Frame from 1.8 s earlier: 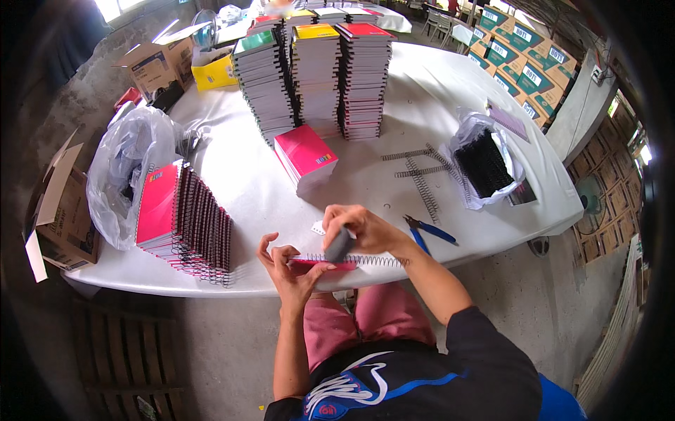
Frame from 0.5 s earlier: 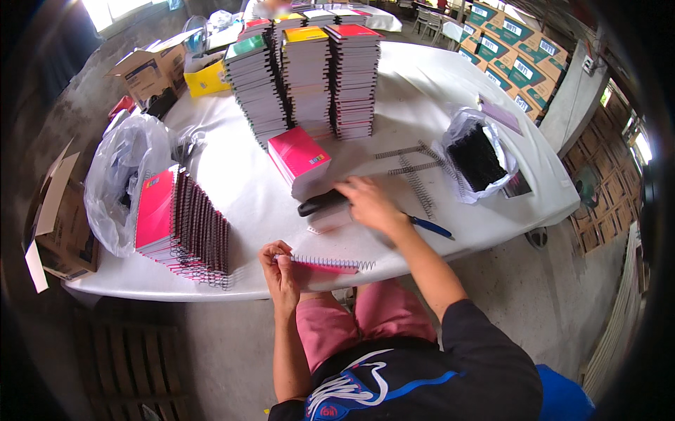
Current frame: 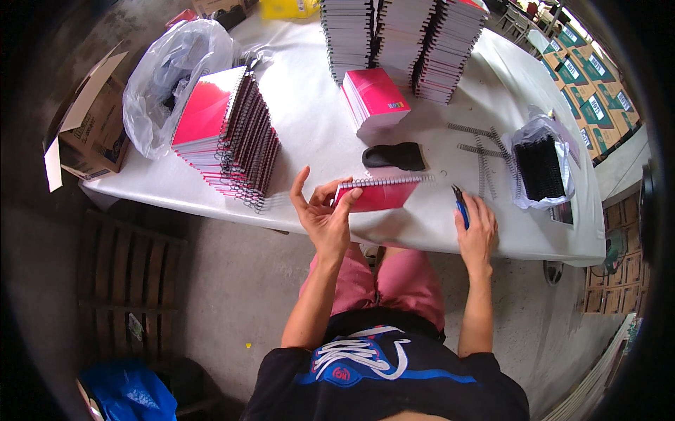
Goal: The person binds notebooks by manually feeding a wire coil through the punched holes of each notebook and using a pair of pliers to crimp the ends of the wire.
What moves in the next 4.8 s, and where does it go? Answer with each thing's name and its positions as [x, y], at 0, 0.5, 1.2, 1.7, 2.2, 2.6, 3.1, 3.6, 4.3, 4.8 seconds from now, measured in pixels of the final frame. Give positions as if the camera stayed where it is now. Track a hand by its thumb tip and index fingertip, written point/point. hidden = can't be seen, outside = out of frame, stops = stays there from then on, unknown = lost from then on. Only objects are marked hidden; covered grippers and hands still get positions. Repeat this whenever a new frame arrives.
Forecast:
blue-handled pliers: [462, 207] [410, 233] [379, 237] [450, 206] stops
pink notebook: [376, 196] [363, 183] [366, 178] [366, 183] [207, 85] [199, 109] stops
pink notebook: [377, 92] [377, 92] [377, 92] [377, 92] [377, 92] [377, 92] [381, 86] [349, 166] [344, 193] [342, 193]
wire coil: [384, 181] [368, 176] [370, 170] [370, 159] [179, 86] [176, 109] [178, 104] stops
wire coil: hidden hidden hidden hidden hidden hidden hidden [484, 160] [487, 139] [389, 181]
left hand: [357, 191]/[307, 166] [354, 193]/[304, 170] [353, 198]/[304, 176] [309, 186]/[265, 168] [167, 147]/[153, 135] [171, 140]/[170, 125] [192, 189]/[146, 178] [321, 165]/[321, 151] [373, 193]/[351, 184] [380, 196]/[359, 188]
right hand: [457, 214]/[468, 195] [404, 238]/[409, 207] [393, 224]/[365, 231] [401, 206]/[408, 175] [233, 49]/[237, 42] [245, 66]/[261, 46] [387, 91]/[405, 89] [426, 130]/[445, 119] [488, 123]/[484, 112] [398, 189]/[389, 177]

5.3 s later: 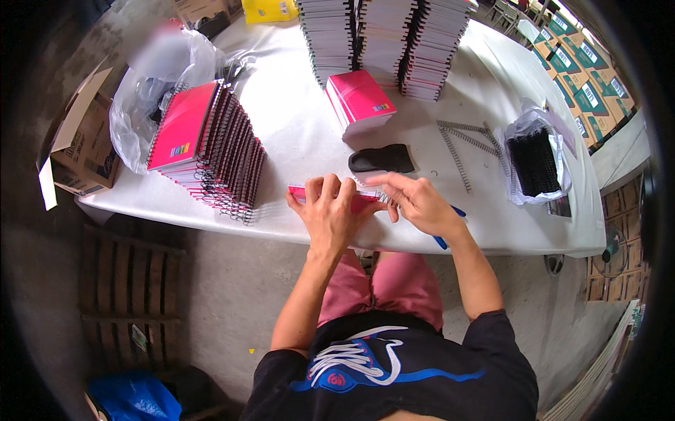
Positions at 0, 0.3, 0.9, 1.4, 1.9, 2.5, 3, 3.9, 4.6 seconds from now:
black rubber pad: [382, 159] [382, 159] [430, 181] [399, 192] [376, 191] [375, 196] [361, 179] [382, 176] [382, 176]
blue-handled pliers: [448, 222] [448, 222] [448, 222] [448, 222] [448, 222] [448, 222] [448, 222] [370, 218] [408, 214]
pink notebook: [333, 197] [338, 203] [340, 212] [345, 213] [358, 216] [355, 219] [360, 217] [331, 191] [319, 186]
wire coil: [371, 194] [392, 196] [411, 217] [399, 216] [373, 213] [382, 222] [370, 212] [338, 180] [317, 168]
left hand: [377, 205]/[351, 191] [370, 206]/[346, 189] [377, 221]/[347, 204] [377, 222]/[346, 206] [376, 223]/[332, 194] [375, 224]/[323, 186] [366, 213]/[324, 190] [330, 201]/[267, 183] [299, 195]/[249, 185]
right hand: [381, 204]/[371, 187] [393, 203]/[383, 183] [416, 187]/[405, 183] [400, 193]/[384, 186] [391, 196]/[374, 182] [372, 197]/[356, 186] [378, 182]/[367, 166] [370, 240]/[364, 206] [404, 227]/[407, 197]

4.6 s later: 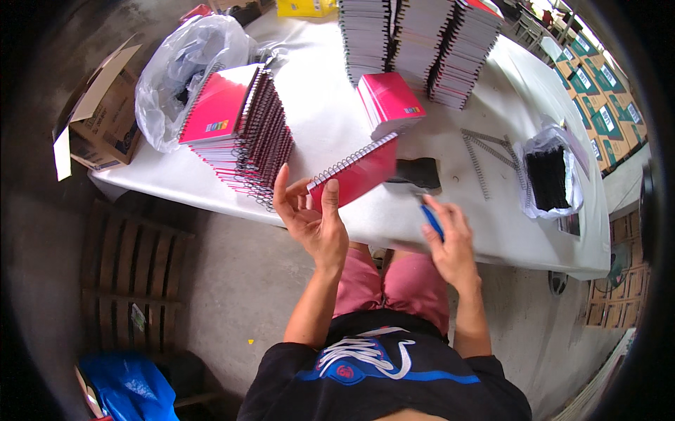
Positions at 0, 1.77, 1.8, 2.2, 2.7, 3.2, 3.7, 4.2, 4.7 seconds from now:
blue-handled pliers: [430, 215] [469, 213] stops
pink notebook: [354, 176] [231, 97] [230, 96] [215, 101] stops
pink notebook: [393, 97] [393, 97] [393, 97] [393, 97] [379, 123] [372, 192] [370, 198] stops
wire coil: [354, 158] [254, 99] [254, 99] [242, 100] stops
wire coil: hidden hidden hidden hidden hidden hidden [463, 156] [421, 210] [422, 209]
wire coil: hidden hidden hidden hidden hidden [470, 142] [375, 147] stops
left hand: [332, 183]/[283, 168] [182, 117]/[193, 105] [186, 115]/[194, 104] [134, 179]/[132, 166] [351, 150]/[333, 129] [381, 208]/[374, 197] [394, 202]/[372, 193] [398, 211]/[379, 201] [402, 214]/[377, 196]
right hand: [426, 227]/[431, 198] [253, 40]/[244, 55] [256, 40]/[245, 56] [326, 69]/[349, 48] [374, 149]/[398, 123] [473, 160]/[469, 136] [456, 155]/[454, 148] [420, 209]/[406, 201] [418, 205]/[414, 186]

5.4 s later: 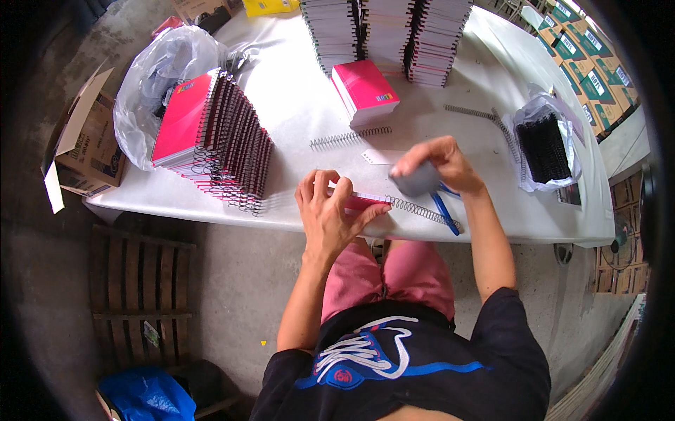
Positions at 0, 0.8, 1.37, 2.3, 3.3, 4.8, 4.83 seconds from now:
black rubber pad: [416, 179] [408, 182] [388, 192] [414, 140] [430, 155] stops
blue-handled pliers: [444, 205] [444, 205] [444, 205] [444, 205] [384, 214] [459, 206] [459, 206]
pink notebook: [350, 201] [357, 203] [352, 202] [364, 199] [357, 170] [200, 70] [200, 68]
wire coil: [424, 213] [419, 207] [404, 205] [376, 187] [365, 162] [179, 64] [182, 63]
left hand: [384, 208]/[348, 194] [380, 208]/[340, 189] [378, 207]/[320, 178] [343, 185]/[328, 172] [353, 189]/[346, 169] [155, 172]/[132, 161] [157, 166]/[136, 155]
right hand: [416, 183]/[403, 169] [397, 184]/[385, 169] [385, 184]/[369, 175] [436, 153]/[427, 132] [381, 232]/[381, 198] [239, 8]/[239, 6] [230, 10]/[231, 9]

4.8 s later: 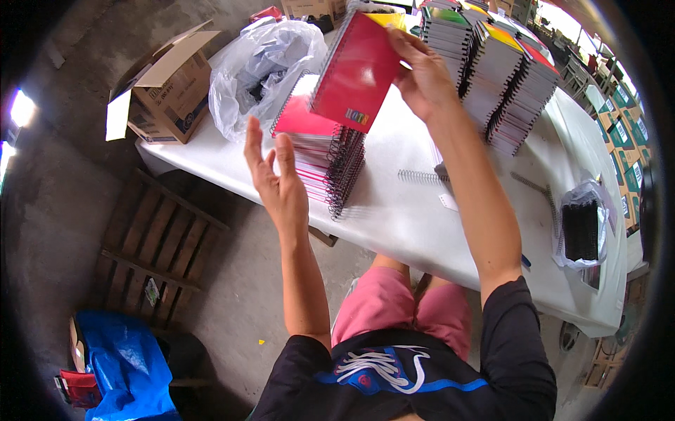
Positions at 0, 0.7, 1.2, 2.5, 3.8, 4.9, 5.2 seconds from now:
pink notebook: [358, 72] [315, 104] [321, 103] stops
pink notebook: [459, 137] [459, 137] [459, 137] [462, 135] [459, 130] [435, 226] [437, 223]
wire coil: [331, 58] [290, 94] [297, 91] stops
wire coil: [424, 177] [424, 177] [420, 178] [502, 189] [502, 189] [493, 232] [490, 237]
left hand: [281, 137]/[253, 118] [292, 130]/[264, 109] [277, 141]/[241, 127] [472, 174]/[446, 141] [471, 188]/[447, 144] [448, 234]/[439, 214] [470, 237]/[450, 215]
right hand: [389, 33]/[384, 31] [325, 69]/[335, 66] [422, 179]/[415, 161] [469, 144]/[475, 143] [475, 141]/[478, 134] [490, 233]/[489, 222] [487, 238]/[488, 226]

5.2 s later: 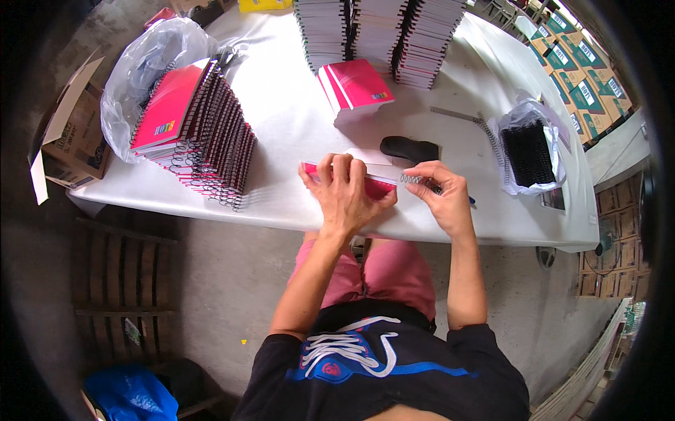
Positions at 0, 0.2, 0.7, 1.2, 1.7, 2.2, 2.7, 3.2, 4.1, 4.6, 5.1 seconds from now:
black rubber pad: [409, 149] [409, 149] [409, 149] [409, 149] [409, 149] [409, 149] [409, 149] [409, 149] [411, 198] [401, 205] [381, 204]
pink notebook: [352, 181] [350, 178] [343, 190] [336, 200] [337, 200] [343, 196] [348, 195] [350, 195] [355, 202] [366, 204] [358, 204]
wire coil: [419, 181] [413, 180] [410, 181] [452, 157] [415, 183] [406, 183] [410, 195] [416, 197] [427, 221] [425, 216] [410, 215]
left hand: [391, 188]/[359, 170] [385, 186]/[358, 167] [383, 190]/[363, 180] [376, 197]/[357, 194] [377, 199]/[358, 193] [383, 196]/[365, 190] [387, 196]/[367, 189] [393, 202]/[365, 181] [389, 210]/[355, 194] [382, 211]/[352, 191] [380, 211]/[326, 174]
right hand: [410, 185]/[408, 172] [410, 180]/[403, 170] [405, 180]/[397, 175] [447, 142]/[461, 118] [402, 173]/[399, 160] [406, 185]/[399, 175] [413, 193]/[394, 190] [408, 197]/[398, 175] [415, 192]/[408, 185] [416, 194]/[398, 185] [401, 189]/[385, 180]

